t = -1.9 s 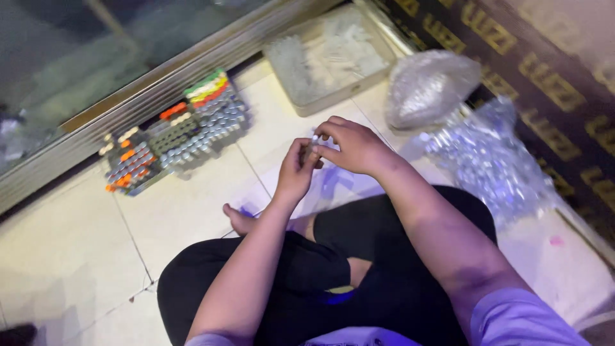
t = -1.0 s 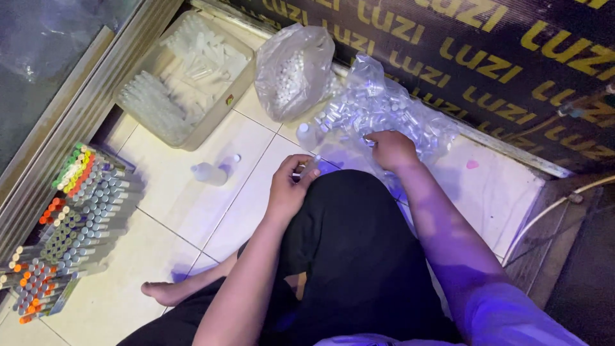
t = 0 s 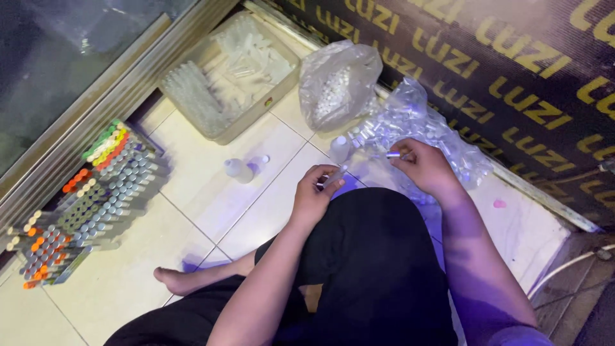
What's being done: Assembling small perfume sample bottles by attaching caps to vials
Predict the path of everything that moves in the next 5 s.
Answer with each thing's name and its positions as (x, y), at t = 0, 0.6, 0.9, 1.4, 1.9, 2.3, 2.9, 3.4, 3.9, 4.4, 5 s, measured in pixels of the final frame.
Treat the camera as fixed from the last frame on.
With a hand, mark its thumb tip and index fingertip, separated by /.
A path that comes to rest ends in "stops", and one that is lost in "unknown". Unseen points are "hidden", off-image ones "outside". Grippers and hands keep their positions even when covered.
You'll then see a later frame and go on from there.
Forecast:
small frosted perfume vial: (334, 177) (235, 187) (199, 191) (203, 195) (203, 199) (203, 200) (206, 200) (205, 200) (206, 200) (208, 200) (212, 199)
silver metal vial cap: (393, 155) (237, 175) (196, 178) (209, 181) (213, 187) (215, 185) (221, 188) (221, 186) (220, 188) (221, 189) (227, 188)
left hand: (344, 182)/(339, 173) (246, 192)/(239, 181) (210, 194)/(203, 186) (215, 194)/(208, 186) (215, 199)/(208, 189) stops
right hand: (392, 163)/(393, 150) (245, 176)/(229, 168) (204, 179)/(188, 170) (216, 184)/(210, 175) (221, 185)/(210, 174) (220, 182)/(215, 176) (221, 182)/(225, 184) (220, 176)/(229, 184) (221, 189)/(218, 181) (216, 185)/(228, 193) (216, 184)/(229, 195)

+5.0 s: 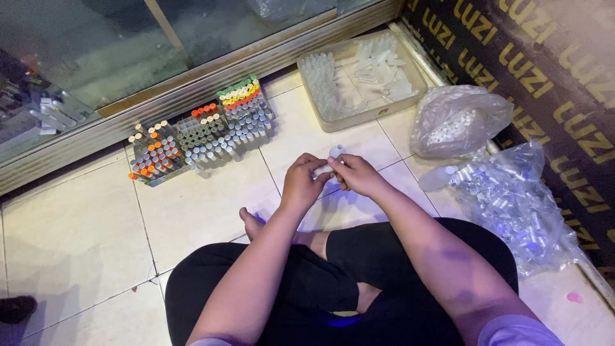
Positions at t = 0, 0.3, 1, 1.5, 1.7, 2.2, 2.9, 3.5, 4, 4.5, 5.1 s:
small frosted perfume vial: (323, 170) (322, 171) (316, 170) (345, 156) (324, 164) (316, 173) (338, 163) (341, 166) (326, 167) (318, 163) (319, 162)
silver metal vial cap: (336, 167) (336, 168) (336, 162) (363, 150) (343, 158) (332, 170) (357, 158) (363, 162) (349, 165) (340, 161) (343, 157)
left hand: (331, 174)/(329, 162) (332, 175)/(324, 156) (282, 140)/(314, 139) (267, 139)/(292, 138) (282, 141)/(309, 142) (303, 142)/(322, 152) (267, 142)/(295, 136) (269, 145)/(308, 138) (289, 141)/(322, 136) (293, 125)/(323, 127) (277, 126)/(310, 121)
right hand: (330, 160)/(333, 174) (330, 162)/(328, 165) (322, 159)/(325, 163) (350, 141)/(351, 144) (328, 159)/(329, 161) (318, 166)/(318, 168) (342, 151)/(344, 157) (346, 156)/(350, 161) (330, 164)/(334, 169) (320, 160)/(323, 160) (324, 156)/(327, 154)

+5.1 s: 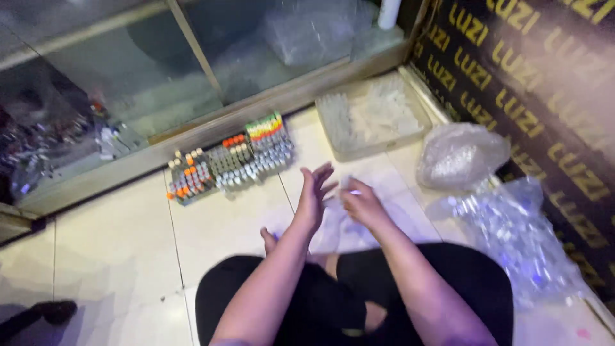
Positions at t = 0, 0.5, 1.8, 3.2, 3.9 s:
small frosted perfume vial: (334, 197) (333, 207) (332, 203) (341, 211) (333, 211)
silver metal vial cap: (356, 193) (350, 203) (352, 200) (363, 205) (354, 205)
left hand: (301, 167)/(327, 163) (321, 179)/(339, 177) (311, 174)/(345, 171) (303, 181)/(326, 175) (310, 181)/(341, 176)
right hand: (339, 192)/(342, 190) (337, 202)/(339, 201) (336, 197)/(337, 198) (347, 200)/(348, 203) (338, 202)/(341, 205)

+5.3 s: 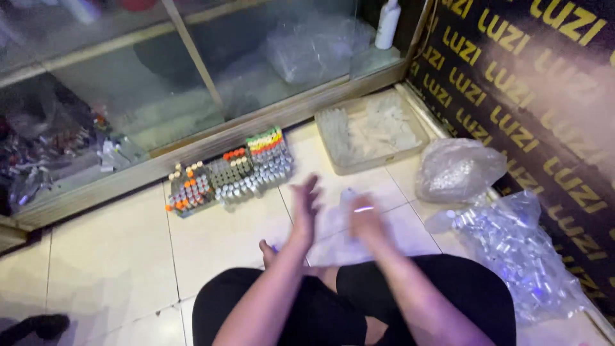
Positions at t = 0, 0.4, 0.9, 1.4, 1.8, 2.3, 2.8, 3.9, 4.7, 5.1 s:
small frosted perfume vial: (347, 210) (328, 215) (330, 219) (339, 217) (354, 213) (330, 217) (334, 219) (343, 213) (329, 225) (329, 212)
silver metal vial cap: (363, 209) (347, 214) (348, 218) (358, 216) (373, 208) (347, 213) (351, 221) (365, 213) (346, 225) (348, 206)
left hand: (294, 183)/(315, 174) (317, 186)/(336, 192) (318, 189)/(328, 181) (300, 190)/(322, 184) (293, 188)/(323, 181) (305, 183)/(341, 178) (317, 188)/(344, 186) (287, 186)/(318, 176) (301, 188)/(329, 179) (302, 180)/(339, 175)
right hand: (353, 217)/(351, 214) (334, 209)/(333, 211) (332, 214)/(335, 221) (344, 213)/(345, 214) (359, 202)/(360, 207) (333, 207)/(335, 211) (339, 214)/(339, 216) (351, 204)/(352, 209) (334, 223)/(337, 222) (338, 196)/(339, 201)

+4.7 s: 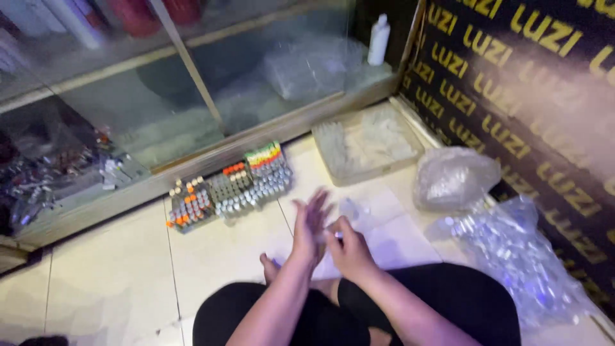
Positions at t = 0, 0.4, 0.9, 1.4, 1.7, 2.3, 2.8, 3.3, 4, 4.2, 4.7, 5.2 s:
small frosted perfume vial: (322, 235) (322, 222) (342, 218) (319, 237) (333, 220) (327, 224) (344, 213) (327, 225) (336, 211) (332, 217) stops
silver metal vial cap: (338, 235) (341, 216) (360, 214) (334, 233) (350, 217) (344, 223) (365, 211) (345, 221) (349, 208) (348, 213) (345, 221) (343, 219)
left hand: (292, 199)/(321, 190) (293, 192)/(330, 186) (275, 196)/(307, 186) (283, 206)/(331, 194) (285, 197)/(311, 185) (305, 197)/(333, 193) (273, 201)/(303, 188) (300, 199)/(327, 193) (335, 216)/(325, 200) (338, 223)/(334, 215) (333, 223)/(331, 228) (330, 220)/(329, 228)
right hand: (327, 233)/(330, 232) (330, 207)/(331, 211) (351, 212)/(351, 217) (324, 231)/(330, 230) (343, 211)/(341, 208) (334, 216)/(334, 223) (352, 204)/(352, 207) (332, 215)/(335, 220) (352, 202)/(345, 201) (346, 209)/(342, 208) (346, 215)/(345, 218) (347, 215)/(345, 218)

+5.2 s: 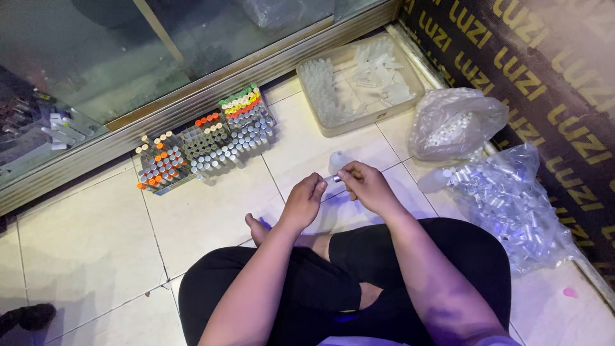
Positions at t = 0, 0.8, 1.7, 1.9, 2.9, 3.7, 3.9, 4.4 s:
small frosted perfume vial: (327, 181) (327, 182) (323, 179) (323, 178) (305, 172) (304, 184) (301, 183) (308, 179)
silver metal vial cap: (337, 178) (336, 174) (347, 167) hidden hidden (320, 217) (322, 220) hidden
left hand: (324, 180)/(323, 189) (326, 181)/(333, 187) (322, 181)/(327, 177) (325, 185)/(325, 178) (321, 176)/(300, 173) (315, 183)/(325, 181) (315, 179)/(321, 167) (328, 180)/(320, 186)
right hand: (342, 173)/(340, 175) (342, 184)/(335, 164) (342, 164)/(342, 167) (337, 188)/(327, 161) (328, 200)/(315, 176) (314, 227)/(307, 180) (314, 230)/(303, 184) (321, 216)/(309, 179)

